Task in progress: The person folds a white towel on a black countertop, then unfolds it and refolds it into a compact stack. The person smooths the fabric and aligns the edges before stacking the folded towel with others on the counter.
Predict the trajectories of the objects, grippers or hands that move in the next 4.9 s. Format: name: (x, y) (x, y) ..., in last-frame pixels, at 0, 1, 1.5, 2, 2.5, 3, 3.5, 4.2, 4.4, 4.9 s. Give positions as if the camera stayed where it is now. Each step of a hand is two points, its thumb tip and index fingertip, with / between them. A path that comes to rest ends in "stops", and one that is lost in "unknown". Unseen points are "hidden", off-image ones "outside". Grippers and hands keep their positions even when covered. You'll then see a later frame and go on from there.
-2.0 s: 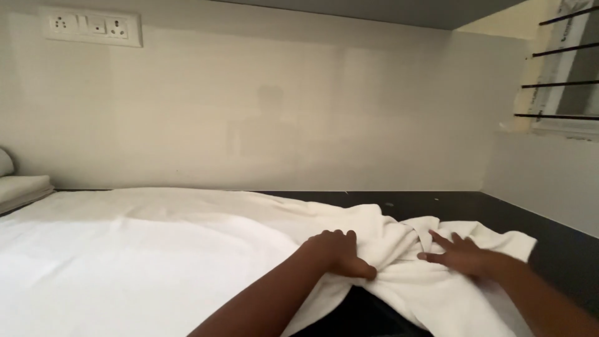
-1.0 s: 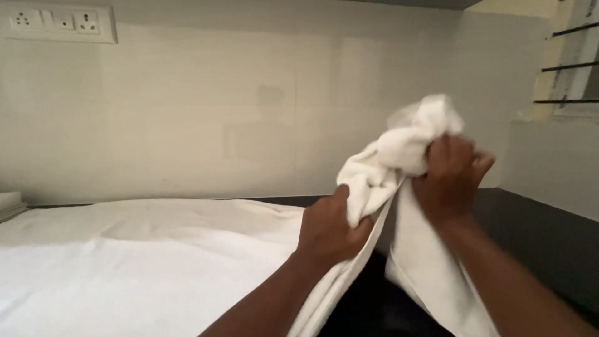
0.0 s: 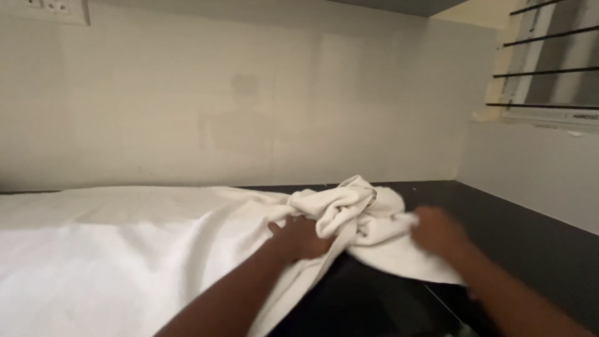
large white towel: (192, 257) (195, 255) (232, 266) (240, 265) (248, 265) (256, 263) (263, 263) (295, 264) (291, 260) (286, 259)
left hand: (327, 225)/(315, 208) (362, 187)/(363, 189) (289, 224)/(281, 218) (277, 217)/(255, 197) (276, 220)/(259, 196) (275, 221)/(262, 204) (277, 221)/(258, 205) (309, 217)/(291, 212) (370, 223)/(370, 208) (392, 233)/(382, 219)
right hand: (411, 230)/(419, 224) (387, 244)/(391, 226) (427, 218)/(408, 224) (425, 213)/(413, 227) (470, 208)/(459, 203) (509, 231)/(522, 242) (522, 239)/(540, 236) outside (569, 223)/(580, 253) (552, 224)/(560, 240)

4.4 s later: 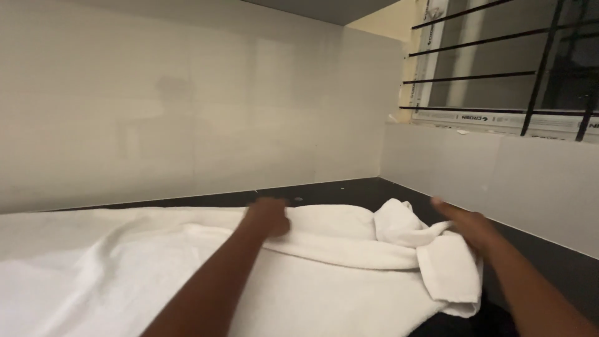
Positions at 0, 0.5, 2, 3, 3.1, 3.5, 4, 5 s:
large white towel: (211, 271) (203, 271) (218, 269) (269, 273) (269, 272) (271, 270) (269, 269) (277, 267)
left hand: (286, 222)/(286, 208) (306, 229)/(299, 217) (297, 225)/(277, 208) (298, 219)/(287, 206) (296, 219)/(286, 207) (298, 220)/(284, 214) outside/(484, 312) outside/(545, 322)
right hand: (435, 203)/(445, 226) (424, 205)/(430, 218) (450, 215)/(457, 219) (430, 266)/(418, 254) (441, 263)/(439, 248) (512, 236)/(518, 211) (502, 255)/(485, 245) (486, 235)/(496, 235)

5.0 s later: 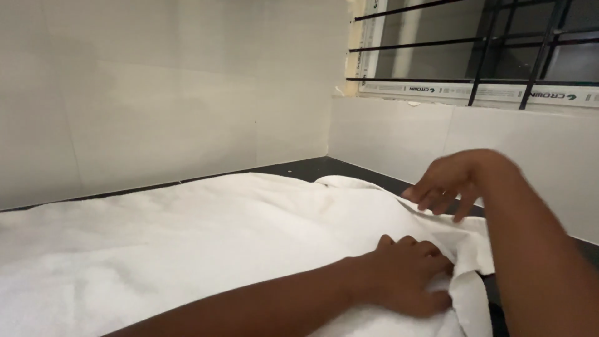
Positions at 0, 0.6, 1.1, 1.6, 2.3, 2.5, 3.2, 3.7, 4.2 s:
large white towel: (206, 255) (215, 259) (227, 270) (216, 264) (187, 252) (189, 254) (200, 257) (202, 258) (206, 250)
left hand: (448, 309)/(452, 270) (477, 322)/(489, 309) (298, 203)/(300, 198) (198, 204)/(169, 188) (171, 192)/(179, 184) (163, 190)/(176, 172) (179, 193)/(162, 181) (156, 184)/(155, 177) (173, 197)/(153, 185)
right hand: (408, 199)/(416, 198) (398, 221)/(419, 206) (392, 203)/(430, 192) (373, 198)/(373, 190) (227, 204)/(215, 187) (238, 197)/(237, 184) (285, 163)/(303, 152) (301, 165)/(300, 161) (290, 170)/(293, 137)

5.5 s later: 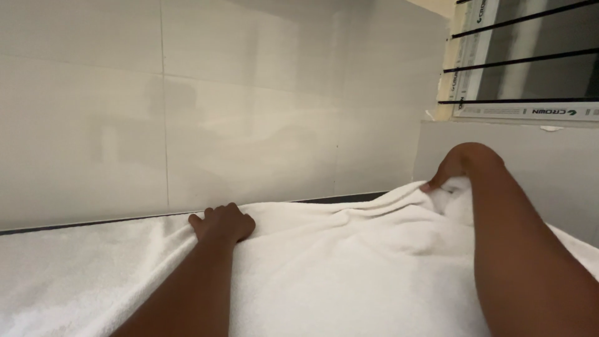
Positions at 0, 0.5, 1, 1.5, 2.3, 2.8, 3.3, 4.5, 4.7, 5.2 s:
large white towel: (271, 278) (275, 271) (277, 268) (278, 265) (155, 297) (127, 306) (101, 321) outside outside (45, 333)
left hand: (240, 220)/(234, 221) (240, 220)/(236, 226) (244, 221)/(227, 218) (261, 213)/(255, 215) outside (16, 265)/outside outside outside outside outside
right hand: (411, 165)/(418, 167) (423, 187)/(434, 179) (387, 209)/(408, 204) (338, 212)/(346, 198) (335, 227)/(360, 218) (123, 276)/(170, 244) (131, 271)/(174, 237) (59, 262)/(116, 277) outside/(55, 303) outside

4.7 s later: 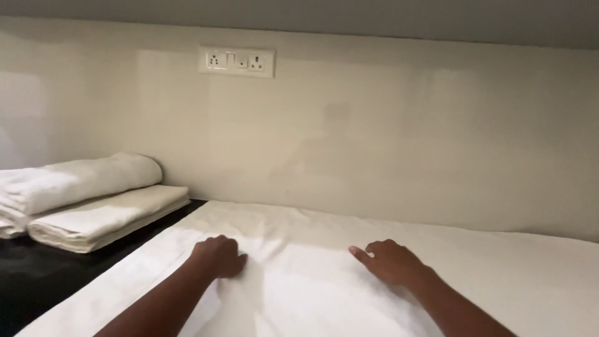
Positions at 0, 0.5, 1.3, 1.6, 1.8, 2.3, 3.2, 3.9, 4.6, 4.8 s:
large white towel: (356, 286) (375, 282) (368, 277) (364, 276) (365, 277) (424, 281) (468, 288) (476, 288) (453, 283) (458, 281)
left hand: (244, 256)/(229, 260) (174, 263)/(164, 247) (122, 263)/(106, 261) (117, 261)/(101, 256) (137, 241)/(117, 234) (301, 196)/(292, 199) (422, 213)/(418, 223) (441, 258)/(432, 257) (430, 244)/(423, 241) (420, 233)/(416, 231)
right hand: (353, 248)/(372, 266) (319, 274)/(338, 257) (319, 265)/(337, 251) (317, 263)/(334, 252) (318, 264)/(335, 252) (332, 248)/(350, 264) outside outside outside (570, 262)/(581, 264)

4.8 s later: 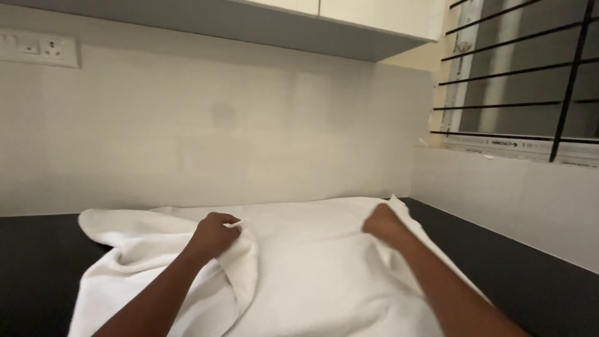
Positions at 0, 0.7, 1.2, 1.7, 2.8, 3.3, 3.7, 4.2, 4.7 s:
large white towel: (281, 267) (265, 258) (257, 260) (252, 260) (257, 274) (262, 282) (263, 290) (263, 288) (259, 285)
left hand: (240, 228)/(239, 226) (232, 254)/(227, 240) (233, 257)/(237, 250) (240, 265)/(236, 263) (225, 267)/(237, 262) (231, 264)/(236, 259) (234, 263)/(236, 262) (253, 274)/(240, 268) (255, 287)/(245, 281)
right hand: (364, 228)/(372, 227) (261, 247)/(266, 243) (251, 243)/(249, 240) (268, 251)/(250, 248) (260, 281)/(237, 256) (266, 282)/(239, 265) (260, 271)/(242, 265) (257, 257)/(248, 257) (251, 258)/(242, 250)

